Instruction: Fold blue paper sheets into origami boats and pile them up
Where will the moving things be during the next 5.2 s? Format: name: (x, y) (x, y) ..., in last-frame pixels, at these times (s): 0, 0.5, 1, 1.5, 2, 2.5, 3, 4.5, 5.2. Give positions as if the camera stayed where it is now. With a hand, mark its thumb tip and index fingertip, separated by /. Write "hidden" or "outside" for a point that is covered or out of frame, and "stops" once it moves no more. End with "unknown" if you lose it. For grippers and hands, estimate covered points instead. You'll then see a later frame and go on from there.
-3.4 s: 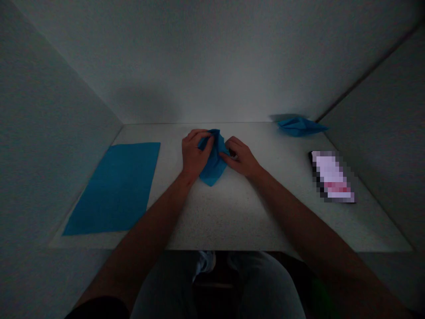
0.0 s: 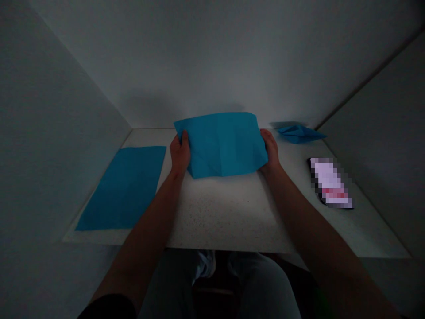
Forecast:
blue paper sheet: (222, 145) (194, 156) (133, 176) (128, 188) (129, 191) (125, 189) (133, 184) stops
blue origami paper: (300, 134) (300, 134) (300, 134) (300, 134) (300, 134) (300, 134) (300, 134) (290, 124) (229, 152)
left hand: (187, 129)/(188, 140) (155, 153)/(156, 157) (110, 194)/(84, 190) (101, 211)/(47, 205) (96, 236)/(95, 218) (130, 222)/(136, 210) (146, 192)/(141, 176) (267, 133)/(265, 128) (219, 141)/(218, 141)
right hand: (261, 132)/(259, 133) (235, 146)/(238, 137) (231, 149)/(234, 142) (231, 149)/(233, 143) (230, 148)/(231, 145) stops

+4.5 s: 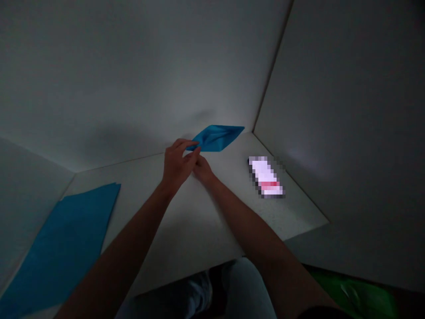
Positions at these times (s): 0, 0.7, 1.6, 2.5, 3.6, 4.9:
blue origami paper: (215, 138) (178, 173) (171, 172) (169, 171) (186, 164) (177, 150)
left hand: (199, 150)/(199, 145) (166, 165)/(166, 165) (162, 164)/(160, 169) (143, 158)/(149, 165) (172, 172)/(173, 167) (140, 160)/(145, 165)

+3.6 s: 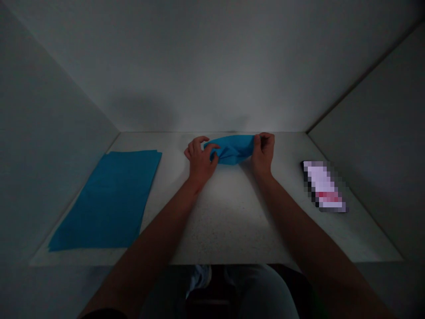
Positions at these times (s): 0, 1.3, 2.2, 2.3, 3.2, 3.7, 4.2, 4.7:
blue origami paper: (232, 149) (230, 132) (233, 140) (232, 140) (230, 133) (223, 146) (229, 154) (229, 144)
left hand: (214, 154)/(218, 149) (190, 132)/(189, 139) (216, 150)/(209, 144) (217, 149)/(209, 143) (211, 140)/(210, 142) (208, 140)/(205, 141) (214, 144)/(209, 143) (192, 139)/(193, 137)
right hand: (257, 135)/(256, 135) (260, 132)/(261, 138) (263, 131)/(261, 136) (263, 132)/(260, 135) (262, 132)/(259, 133) (250, 138)/(255, 133) (245, 138)/(247, 140) unknown

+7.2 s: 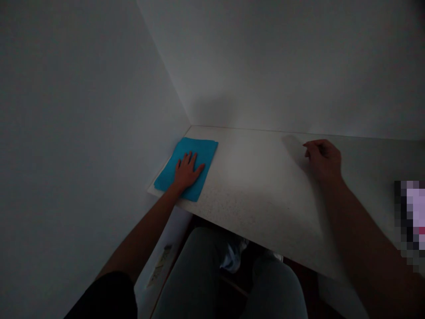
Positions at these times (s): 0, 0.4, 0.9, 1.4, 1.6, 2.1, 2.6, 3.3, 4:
blue origami paper: (190, 163) (190, 163) (188, 163) (189, 162) (230, 170) (271, 190) (273, 179) (274, 171) (274, 171)
left hand: (202, 164)/(196, 154) (204, 166)/(198, 154) (211, 168)/(203, 163) (208, 159)/(207, 162) (246, 164)/(244, 167) (276, 161)/(267, 146) (255, 147)/(253, 142) (260, 172)/(261, 153) (260, 172)/(261, 155)
right hand: (306, 146)/(306, 147) (305, 146)/(305, 148) (305, 145)/(305, 147) (305, 141)/(304, 147) (305, 142)/(305, 147) (306, 142)/(305, 147) (270, 170)/(271, 154) (279, 175)/(279, 155) (281, 179)/(279, 157)

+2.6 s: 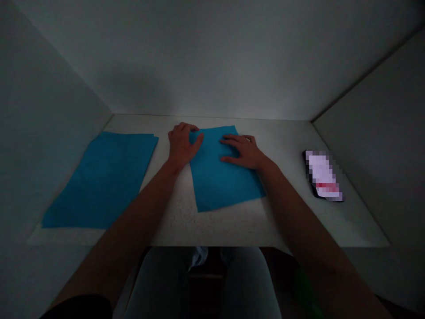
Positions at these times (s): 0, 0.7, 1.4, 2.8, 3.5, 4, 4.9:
blue origami paper: (223, 168) (223, 160) (223, 160) (215, 151) stops
left hand: (201, 136)/(199, 131) (210, 163)/(209, 143) (210, 164)/(209, 144) (197, 141)/(194, 138) (214, 174)/(215, 153) (207, 162)/(215, 149) (209, 156)/(198, 143)
right hand: (219, 159)/(219, 142) (228, 163)/(225, 142) (230, 166)/(226, 144) (232, 147)/(235, 139) (223, 159)/(220, 150) (224, 168)/(221, 150) (230, 147)/(237, 144)

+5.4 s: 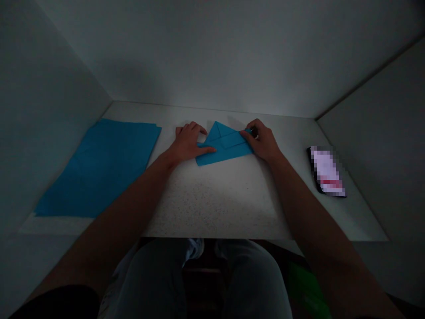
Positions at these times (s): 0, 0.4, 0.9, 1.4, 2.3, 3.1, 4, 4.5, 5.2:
blue origami paper: (223, 144) (230, 137) (233, 145) (228, 149) (229, 151) (224, 142) (215, 128) (213, 128) (219, 135)
left hand: (214, 150)/(205, 136) (213, 144)/(209, 139) (214, 157)/(218, 156) (212, 151)/(208, 137) (210, 151)/(202, 143) (209, 137)/(203, 125) (197, 121)/(190, 119) (196, 121)/(189, 119) (200, 126)/(197, 122)
right hand: (241, 131)/(245, 131) (251, 121)/(253, 122) (245, 127)/(244, 128) (232, 146)/(232, 131) (232, 152)/(237, 134) (232, 148)/(240, 133) (245, 134)/(243, 116) (239, 137)/(238, 132) (242, 133)/(246, 128)

